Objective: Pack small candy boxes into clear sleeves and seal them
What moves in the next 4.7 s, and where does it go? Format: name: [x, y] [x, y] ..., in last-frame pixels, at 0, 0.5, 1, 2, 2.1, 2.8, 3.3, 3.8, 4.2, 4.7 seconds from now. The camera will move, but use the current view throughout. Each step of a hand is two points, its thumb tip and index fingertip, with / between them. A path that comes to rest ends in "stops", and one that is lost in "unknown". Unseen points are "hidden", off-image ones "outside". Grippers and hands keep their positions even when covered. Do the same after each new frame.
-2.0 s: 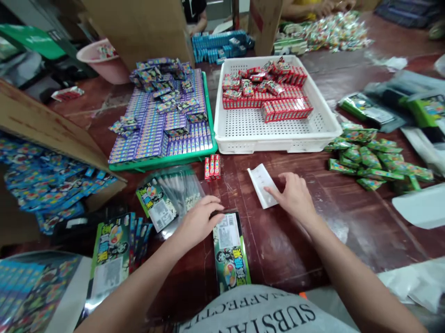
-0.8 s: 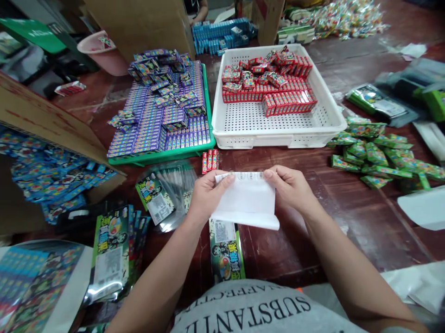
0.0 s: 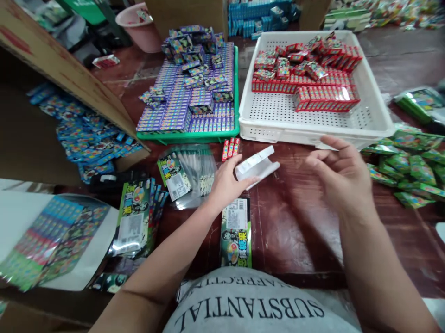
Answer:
white sticker sheet: [257, 166] [247, 166] stops
clear sleeve with green and black print: [236, 233] [236, 233] [238, 238] [237, 242] [238, 243] [241, 241] [240, 244] [239, 195] [259, 236] [252, 245]
left hand: [253, 178]/[244, 161] [228, 200]/[231, 190] [236, 204]/[233, 204] [233, 219]/[240, 211] [232, 217]/[234, 213] [233, 213]/[236, 210] [235, 216]/[236, 212] [204, 201]/[192, 185] [244, 227]/[239, 203] [243, 218]/[242, 212]
right hand: [308, 164]/[321, 142] [258, 191]/[258, 171] [248, 206]/[265, 166] [248, 213]/[277, 165] [250, 219]/[282, 173] [237, 210]/[248, 175] [241, 216]/[246, 179] [281, 220]/[313, 192] [275, 222]/[316, 190] [268, 224]/[295, 190]

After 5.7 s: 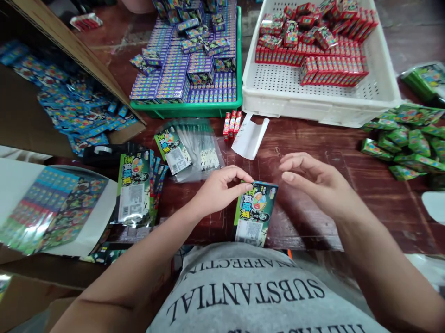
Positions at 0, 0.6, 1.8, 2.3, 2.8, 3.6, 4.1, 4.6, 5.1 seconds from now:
clear sleeve with green and black print: [173, 150] [173, 150] [193, 149] [256, 142] [242, 162] [237, 198] [232, 201] [227, 195] [224, 190]
green and black printed sleeve: hidden hidden hidden [190, 181] [128, 177] [119, 186] stops
right hand: [281, 180]/[279, 173] [259, 189]/[256, 184] [216, 176]/[211, 174] [300, 162]/[294, 157] [284, 187]/[285, 182] [244, 174]/[243, 157] [241, 178]/[248, 171] [243, 172]/[238, 160] [225, 185]/[230, 182]

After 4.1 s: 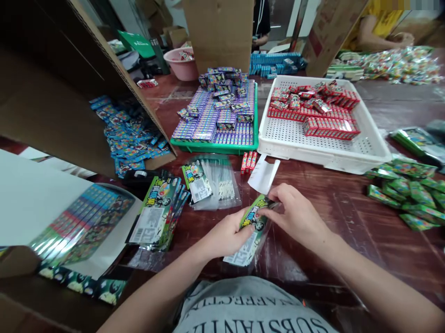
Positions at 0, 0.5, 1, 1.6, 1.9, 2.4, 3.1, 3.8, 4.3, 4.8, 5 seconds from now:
clear sleeve with green and black print: [250, 231] [244, 225] [239, 219] [239, 221] [239, 221] [239, 221] [239, 221] [248, 225] [261, 224] [277, 219] [284, 222]
small blue candy box: hidden hidden hidden hidden hidden [306, 221] [295, 212] [309, 226] [316, 235] [302, 222] hidden
small purple candy box: hidden hidden hidden [184, 113] [211, 116] [319, 217] [334, 218] [329, 223] [335, 238] [314, 225] [308, 229]
left hand: [256, 226]/[266, 212] [246, 213]/[249, 210] [183, 209]/[183, 192] [136, 166]/[146, 156] [128, 146]/[140, 148] [293, 232]/[300, 236] [301, 206]/[290, 188] [258, 235]/[286, 225] [259, 241]/[270, 209] [271, 240]/[279, 207] [273, 243]/[282, 209]
right hand: [261, 209]/[268, 203] [265, 204]/[259, 193] [242, 215]/[246, 212] [187, 121]/[186, 113] [215, 122]/[211, 106] [315, 213]/[318, 186] [327, 230]/[334, 200] [329, 238]/[320, 199] [320, 253]/[310, 215] [313, 254]/[310, 207] [315, 248]/[306, 214]

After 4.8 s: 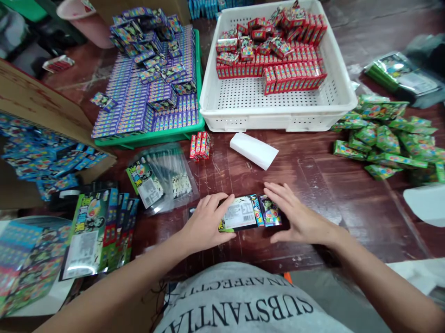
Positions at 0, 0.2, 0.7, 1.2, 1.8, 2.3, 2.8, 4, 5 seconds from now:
clear sleeve with green and black print: [231, 214] [237, 216] [230, 213] [230, 213] [230, 213] [230, 213] [230, 213] [240, 215] [237, 230]
small red candy box: [193, 146] [193, 146] [193, 146] [192, 141] [278, 194] [281, 199] [280, 198] hidden hidden
small green candy box: hidden hidden hidden hidden [321, 198] [298, 187] [301, 199] [270, 208] hidden
left hand: [231, 234]/[235, 197] [234, 236]/[239, 198] [219, 188]/[217, 166] [196, 146]/[198, 135] [282, 215]/[289, 174] [284, 213]/[286, 186] [281, 215]/[282, 179] [238, 232]/[241, 197] [244, 212]/[235, 181]
right hand: [271, 240]/[265, 192] [273, 233]/[262, 200] [285, 196]/[282, 177] [392, 134]/[390, 127] [321, 211]/[330, 173] [296, 194]/[303, 183] [294, 219]/[287, 177] [279, 227]/[265, 194] [261, 201]/[255, 189]

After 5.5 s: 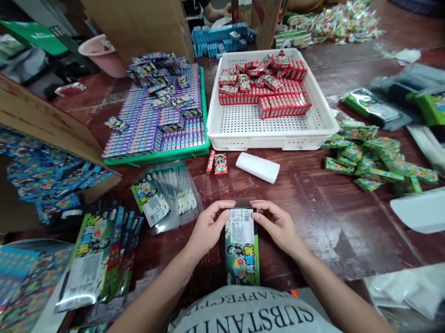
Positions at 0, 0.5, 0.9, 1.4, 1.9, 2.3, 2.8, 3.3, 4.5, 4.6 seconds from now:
white sticker sheet: [258, 167] [258, 167] [258, 167] [252, 175] [253, 182] [253, 183] [255, 183] [258, 184] [255, 180] [258, 172]
left hand: [231, 211]/[234, 207] [233, 209]/[232, 208] [231, 217]/[231, 215] [242, 210]/[248, 209] [246, 206]/[248, 205] [247, 207]/[247, 206] [248, 207]/[249, 206] [248, 206]/[250, 205] [254, 170]/[249, 158] [249, 173]/[238, 157]
right hand: [255, 217]/[252, 208] [244, 211]/[246, 210] [247, 212]/[245, 218] [263, 177]/[264, 177] [268, 188]/[259, 189] [271, 179]/[270, 182] [264, 188]/[250, 181] [272, 186]/[261, 180] [266, 174]/[266, 149] [270, 176]/[273, 148]

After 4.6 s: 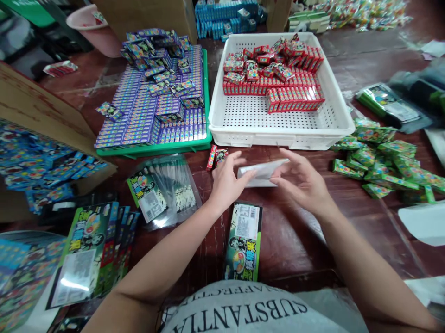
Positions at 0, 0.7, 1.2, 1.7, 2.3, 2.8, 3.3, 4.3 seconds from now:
white sticker sheet: [262, 173] [260, 163] stops
clear sleeve with green and black print: [243, 241] [245, 247] [241, 249] [241, 248] [238, 250] [244, 211] [243, 255] [240, 259]
left hand: [253, 174]/[241, 155] [246, 205]/[245, 207] [238, 217]/[239, 210] [239, 216]/[240, 214] [239, 225]/[233, 216] [222, 226]/[216, 209] [232, 229]/[234, 221] [236, 225]/[237, 221]
right hand: [276, 180]/[283, 150] [262, 209]/[277, 172] [261, 215]/[276, 176] [243, 211]/[245, 177] [246, 221]/[244, 188] [278, 215]/[302, 190] [262, 234]/[280, 202] [256, 223]/[269, 184]

